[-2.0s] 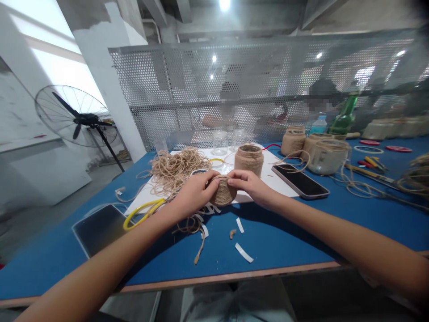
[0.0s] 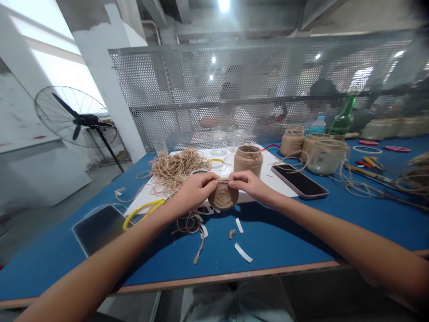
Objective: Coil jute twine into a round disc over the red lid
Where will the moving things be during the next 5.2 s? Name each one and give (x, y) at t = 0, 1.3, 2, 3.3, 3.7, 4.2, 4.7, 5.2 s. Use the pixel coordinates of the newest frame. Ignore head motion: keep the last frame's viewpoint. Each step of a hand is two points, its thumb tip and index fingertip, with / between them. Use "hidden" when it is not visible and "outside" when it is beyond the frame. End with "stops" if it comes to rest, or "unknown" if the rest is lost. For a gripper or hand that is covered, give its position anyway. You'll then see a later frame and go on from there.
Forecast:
left hand: (217, 182)/(223, 185) (221, 185)/(220, 191) (219, 181)/(221, 186) (216, 177)/(220, 183) (216, 178)/(221, 180) (219, 184)/(222, 188) (217, 179)/(221, 176) (216, 178)/(220, 182)
right hand: (227, 183)/(231, 190) (224, 187)/(226, 192) (228, 179)/(226, 182) (230, 177)/(232, 181) (230, 176)/(232, 181) (224, 184)/(226, 189) (227, 178)/(229, 184) (228, 180)/(230, 185)

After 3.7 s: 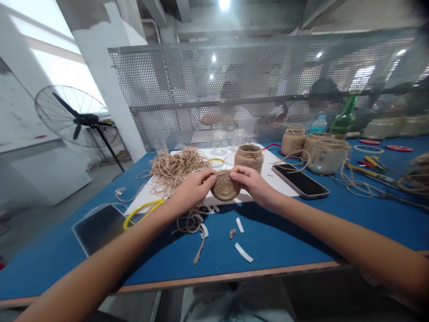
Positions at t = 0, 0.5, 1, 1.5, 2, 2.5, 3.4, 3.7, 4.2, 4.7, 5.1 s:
coiled jute twine disc: (225, 185) (223, 197) (224, 188) (222, 189) (224, 192) (225, 194) (225, 191) (226, 197) (227, 189) (225, 188) (223, 195)
left hand: (217, 177)/(222, 179) (220, 184)/(223, 187) (217, 178)/(221, 176) (217, 177)/(221, 181) (221, 181)/(225, 184) (222, 183)/(223, 190) (220, 181)/(219, 191) (223, 184)/(219, 195) (220, 180)/(223, 184) (218, 177)/(219, 187) (220, 182)/(218, 194)
right hand: (231, 175)/(233, 180) (225, 184)/(226, 188) (228, 177)/(230, 184) (228, 180)/(231, 184) (226, 181)/(227, 185) (225, 183)/(225, 186) (229, 180)/(228, 184) (227, 181)/(227, 187) (230, 175)/(230, 181) (231, 177)/(232, 182) (226, 183)/(225, 186)

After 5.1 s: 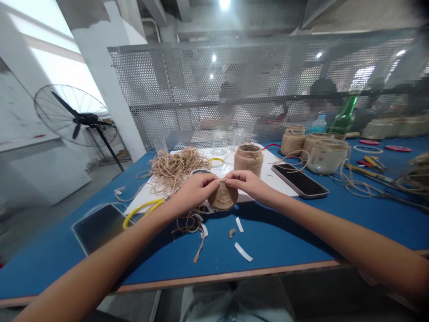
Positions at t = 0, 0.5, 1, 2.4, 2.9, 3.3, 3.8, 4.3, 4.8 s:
left hand: (219, 182)/(218, 193) (220, 179)/(223, 182) (220, 180)/(222, 184) (215, 174)/(221, 171) (216, 174)/(220, 176) (222, 181)/(222, 186) (220, 180)/(217, 191) (222, 183)/(220, 190) (216, 175)/(216, 185)

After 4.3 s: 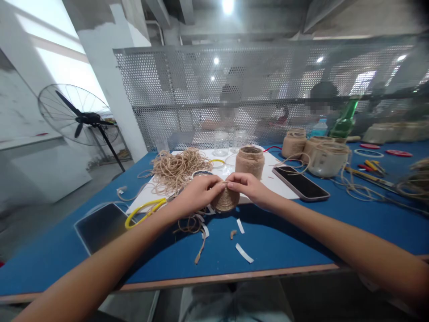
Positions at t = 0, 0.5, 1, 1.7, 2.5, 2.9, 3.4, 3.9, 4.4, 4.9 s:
coiled jute twine disc: (225, 197) (225, 189) (226, 184) (224, 195) (224, 191) (224, 195) (225, 195) (225, 195) (226, 193) (226, 191)
left hand: (224, 184)/(222, 191) (219, 176)/(219, 186) (216, 175)/(222, 178) (221, 183)/(221, 188) (219, 179)/(222, 183) (220, 182)/(221, 186) (223, 184)/(226, 184) (221, 183)/(222, 186) (221, 181)/(224, 182) (221, 181)/(223, 186)
right hand: (227, 186)/(227, 189) (232, 178)/(232, 182) (234, 175)/(234, 178) (228, 184)/(227, 189) (230, 181)/(229, 186) (227, 185)/(227, 189) (226, 184)/(228, 188) (227, 184)/(226, 188) (229, 182)/(228, 186) (231, 179)/(231, 184)

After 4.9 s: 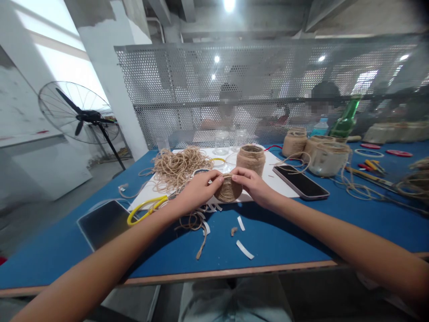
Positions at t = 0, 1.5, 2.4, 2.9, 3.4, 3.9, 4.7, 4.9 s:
left hand: (223, 178)/(225, 184) (222, 180)/(221, 187) (220, 175)/(218, 186) (217, 172)/(215, 183) (221, 175)/(220, 181) (223, 180)/(221, 188) (221, 173)/(217, 185) (219, 171)/(220, 182)
right hand: (232, 177)/(232, 181) (229, 183)/(224, 184) (229, 180)/(222, 182) (229, 180)/(226, 182) (230, 181)/(228, 184) (228, 184)/(226, 188) (234, 175)/(232, 178) (236, 173)/(234, 175)

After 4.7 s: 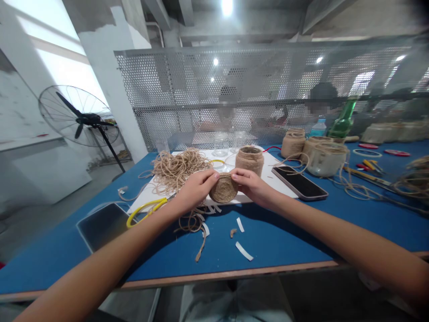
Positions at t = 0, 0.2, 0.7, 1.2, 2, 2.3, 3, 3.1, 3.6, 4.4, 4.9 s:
left hand: (219, 175)/(216, 187) (217, 173)/(218, 184) (215, 172)/(221, 169) (215, 173)/(218, 181) (219, 175)/(221, 182) (219, 176)/(223, 178) (218, 176)/(220, 167) (218, 176)/(220, 167) (224, 182)/(230, 176) (219, 178)/(223, 173) (220, 178)/(224, 175)

